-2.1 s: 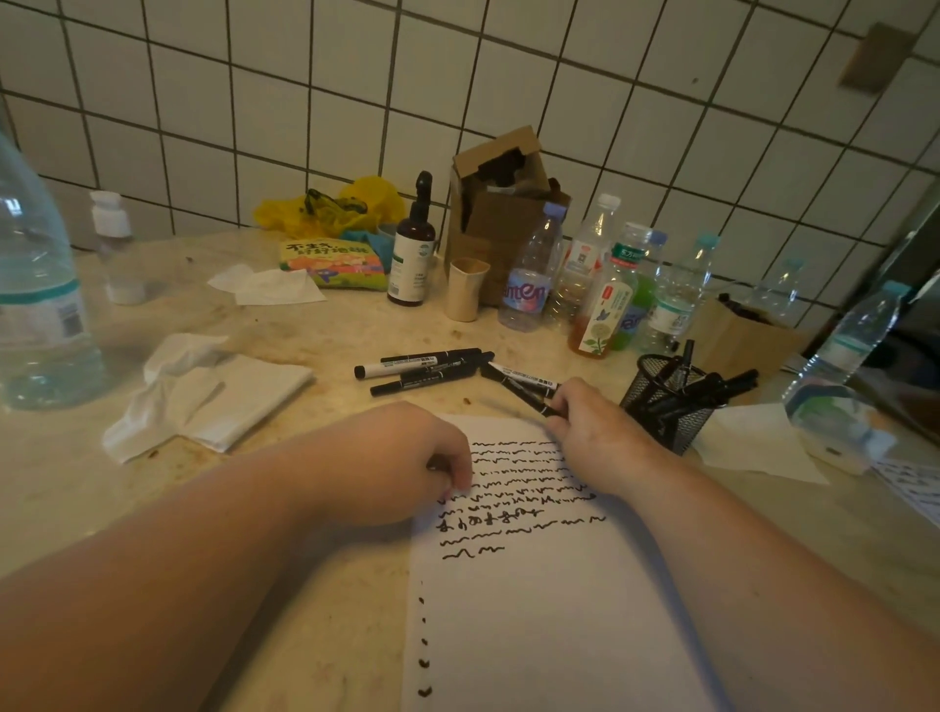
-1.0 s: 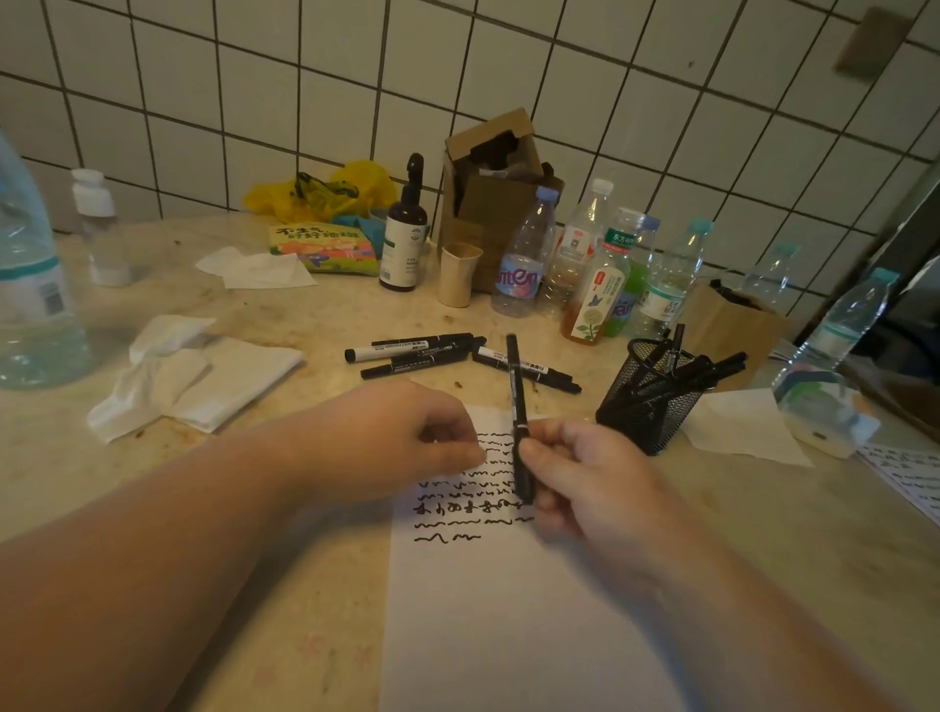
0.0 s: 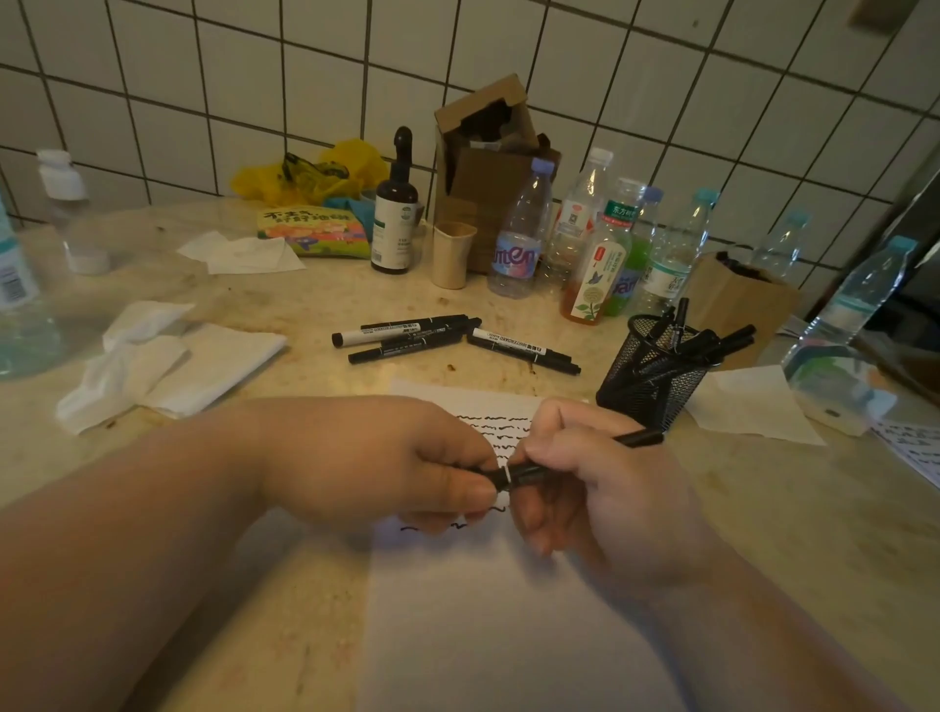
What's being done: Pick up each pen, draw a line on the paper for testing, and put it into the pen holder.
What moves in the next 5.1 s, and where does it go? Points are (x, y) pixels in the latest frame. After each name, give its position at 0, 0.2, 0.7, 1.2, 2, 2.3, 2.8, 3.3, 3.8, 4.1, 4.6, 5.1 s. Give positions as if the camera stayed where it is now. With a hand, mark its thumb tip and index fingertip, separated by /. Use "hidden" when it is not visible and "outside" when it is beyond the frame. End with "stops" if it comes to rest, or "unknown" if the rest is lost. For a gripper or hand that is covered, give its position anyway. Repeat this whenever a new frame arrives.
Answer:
black marker pen: (551, 465) (598, 454) (566, 470) (588, 463) (536, 431) (526, 439) (532, 409) (706, 318) hidden hidden hidden hidden
black marker pen: (524, 354) (524, 354) (524, 354) (524, 354) (524, 354) (524, 354) (524, 354) (524, 354) (524, 354) (518, 352) (530, 365) (594, 435)
left hand: (497, 494)/(468, 521) (463, 439)/(446, 471) (469, 456)/(470, 449) (462, 419)/(478, 420) (475, 433)/(481, 450) (477, 440)/(473, 464) (475, 440)/(491, 406) (458, 474)/(466, 449) (457, 472)/(468, 451) (457, 472)/(470, 450) (457, 470)/(466, 449) (480, 425)/(484, 428)
right hand: (522, 449)/(537, 479) (569, 442)/(565, 464) (534, 462)/(528, 486) (561, 451)/(553, 480) (538, 424)/(517, 429) (535, 426)/(518, 435) (543, 382)/(521, 392) (693, 301)/(688, 298) (543, 364)/(533, 354) (544, 370)/(541, 349) (553, 371)/(552, 357) (539, 453)/(557, 449)

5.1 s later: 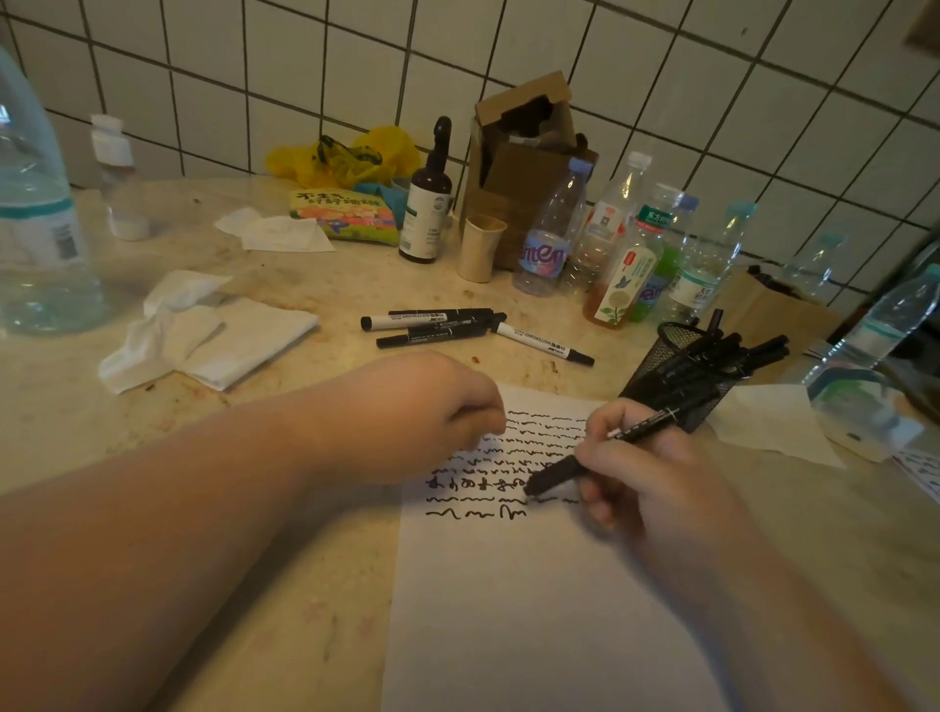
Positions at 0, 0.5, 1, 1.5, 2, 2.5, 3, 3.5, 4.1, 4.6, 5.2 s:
black marker pen: (624, 437) (618, 466) (634, 468) (637, 469) (641, 438) (582, 442) (576, 448) (672, 388) hidden hidden hidden
left hand: (509, 418)/(510, 422) (547, 466)/(521, 505) (505, 437)/(489, 442) (504, 437)/(487, 439) (503, 440)/(505, 424) (506, 441)/(511, 428) (515, 457)/(509, 444) (497, 481)/(505, 444) (493, 480)/(499, 443) (494, 477)/(501, 439) (498, 467)/(497, 430)
right hand: (568, 451)/(586, 448) (578, 454)/(565, 477) (588, 454)/(582, 479) (593, 465)/(585, 488) (618, 415)/(587, 429) (586, 447)/(560, 434) (580, 449)/(558, 445) (663, 381)/(641, 372) (725, 290)/(751, 271) (560, 352)/(549, 332) (542, 348)/(548, 355)

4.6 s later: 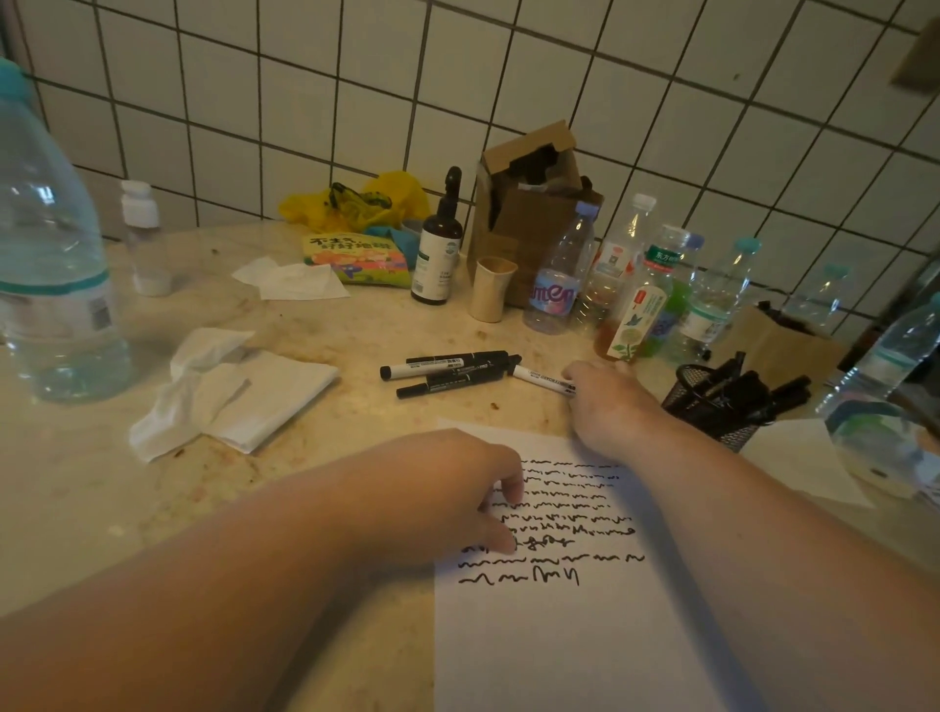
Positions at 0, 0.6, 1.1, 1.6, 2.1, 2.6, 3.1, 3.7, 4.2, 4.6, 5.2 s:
white marker with black cap: (555, 385) (571, 393) (643, 490) (647, 505) (667, 503) (681, 506) (653, 527) (671, 515) (651, 496) (602, 495) (614, 489)
left hand: (524, 535)/(528, 493) (527, 525)/(523, 483) (527, 490)/(518, 501) (579, 515)/(559, 538) (593, 515)/(555, 537) (551, 464)/(529, 496) (516, 496)/(501, 498) (513, 496)/(503, 491) (531, 508)/(533, 494) (539, 502)/(535, 503) (544, 499)/(559, 473)
right hand: (577, 395)/(565, 374) (563, 396)/(569, 401) (597, 492)/(614, 493) (601, 506)/(621, 516) (629, 496)/(669, 531) (645, 500)/(642, 517) (614, 514)/(626, 547) (637, 504)/(644, 541) (655, 475)/(614, 488) (614, 501)/(594, 492) (636, 494)/(605, 481)

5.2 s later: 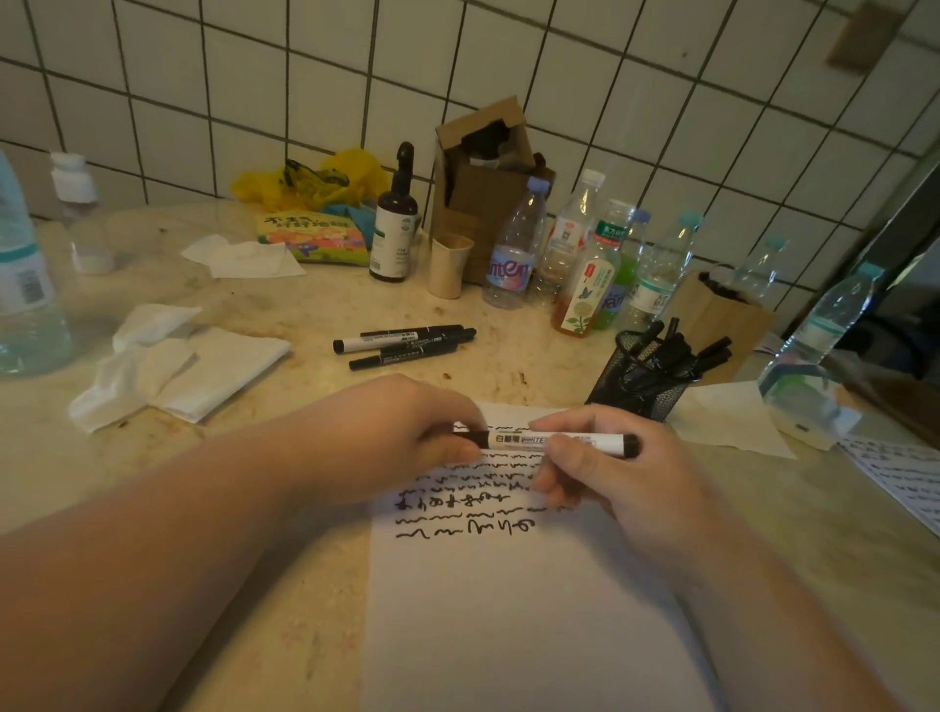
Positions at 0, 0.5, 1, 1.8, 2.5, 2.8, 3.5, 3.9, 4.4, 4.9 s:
white marker with black cap: (546, 440) (685, 347) (657, 348) stops
black marker pen: (402, 355) (402, 355) (402, 355) (434, 331) (561, 453) (618, 445) (601, 459) (603, 458) (608, 457) (598, 435)
left hand: (481, 452)/(498, 429) (458, 460)/(451, 457) (454, 451)/(449, 458) (445, 448)/(439, 462) (507, 465)/(491, 493) (490, 440)/(465, 489) (452, 433)/(452, 440) (455, 431)/(454, 442) (458, 431)/(451, 447) (465, 438)/(465, 443)
right hand: (556, 438)/(533, 431) (691, 326)/(686, 327) (479, 347)/(466, 340) (452, 355)/(451, 346) (535, 443)/(515, 460) (588, 427)/(576, 448) (570, 460)/(565, 479) (574, 461)/(572, 483) (578, 458)/(576, 480) (570, 410)/(558, 432)

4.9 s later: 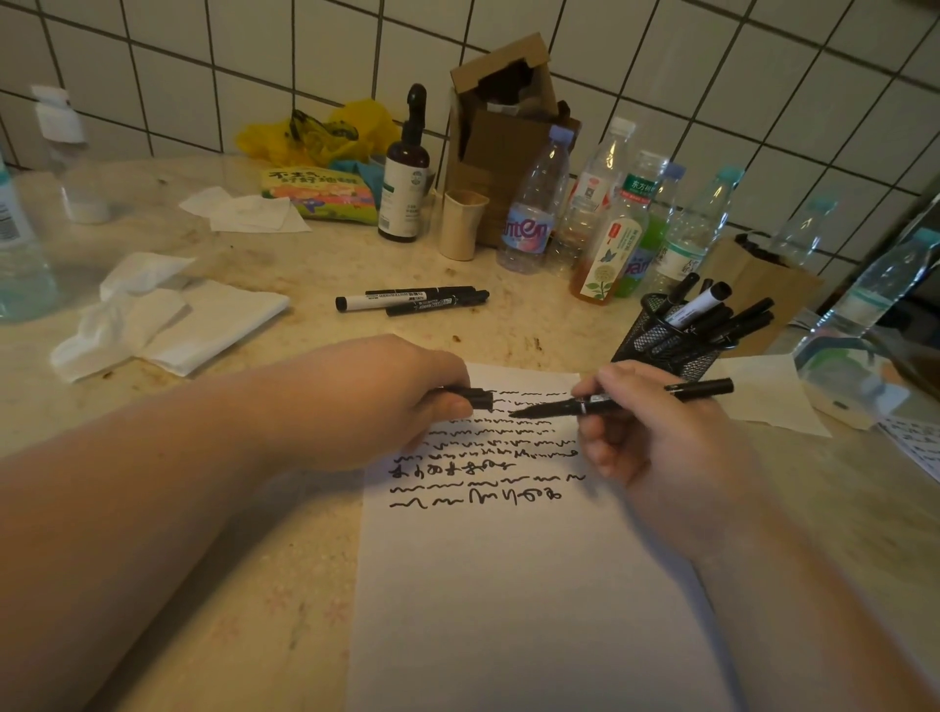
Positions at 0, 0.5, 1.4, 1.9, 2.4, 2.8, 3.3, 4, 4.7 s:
black marker pen: (623, 401) (581, 398) (572, 409) (725, 337) (754, 322) (714, 293) (702, 294) (688, 295) (688, 295)
white marker with black cap: (398, 299) (398, 299) (398, 299) (398, 299) (398, 299) (398, 299) (398, 299) (401, 313) (582, 354)
left hand: (473, 402)/(474, 408) (483, 399)/(487, 407) (492, 409)/(486, 445) (482, 390)/(482, 389) (470, 398)/(470, 401) (472, 400)/(470, 407) (469, 407)/(460, 421) (468, 397)/(446, 417) (497, 412)/(493, 401)
right hand: (591, 373)/(577, 397) (574, 389)/(556, 393) (567, 409)/(558, 402) (712, 338)/(711, 309) (746, 317)/(743, 289) (724, 269)/(705, 269) (577, 251)/(574, 243) (380, 305)/(366, 292) (574, 320)/(564, 329)

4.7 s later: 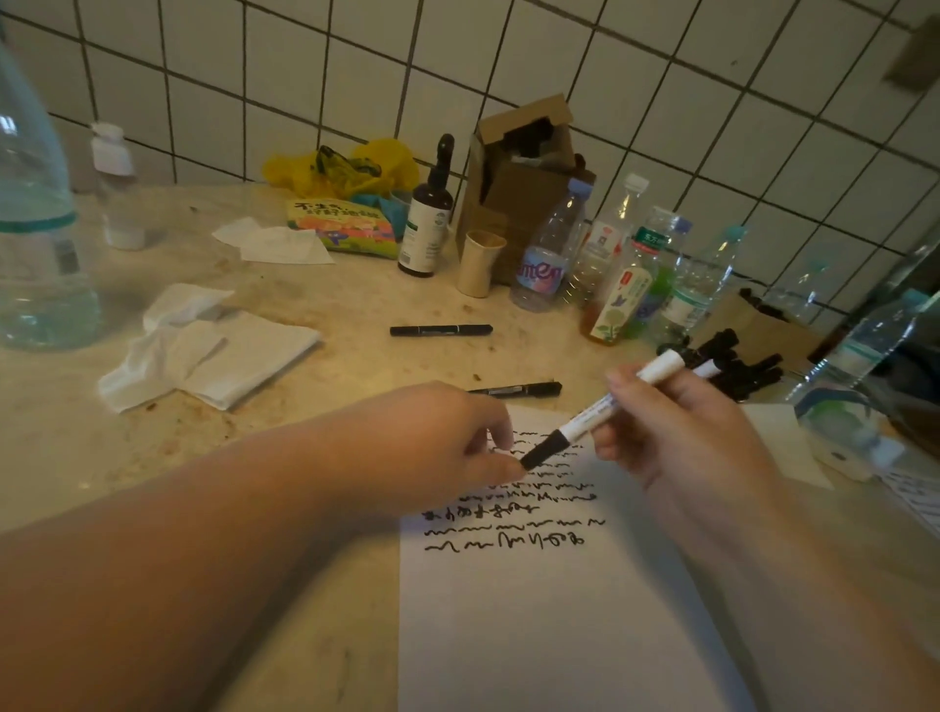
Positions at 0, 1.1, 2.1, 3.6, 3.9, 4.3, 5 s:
white marker with black cap: (609, 407) (669, 469) (661, 479) (587, 451) (662, 399) (746, 345) (684, 352)
left hand: (530, 461)/(523, 448) (520, 457)/(499, 458) (494, 456)/(487, 456) (516, 443)/(510, 452) (513, 447)/(524, 413) (504, 453)/(498, 459) (500, 455)/(495, 467)
right hand: (608, 377)/(596, 384) (622, 446)/(624, 479) (619, 467)/(632, 497) (597, 443)/(578, 444) (673, 384)/(653, 387) (758, 323)/(742, 318) (663, 297)/(683, 293)

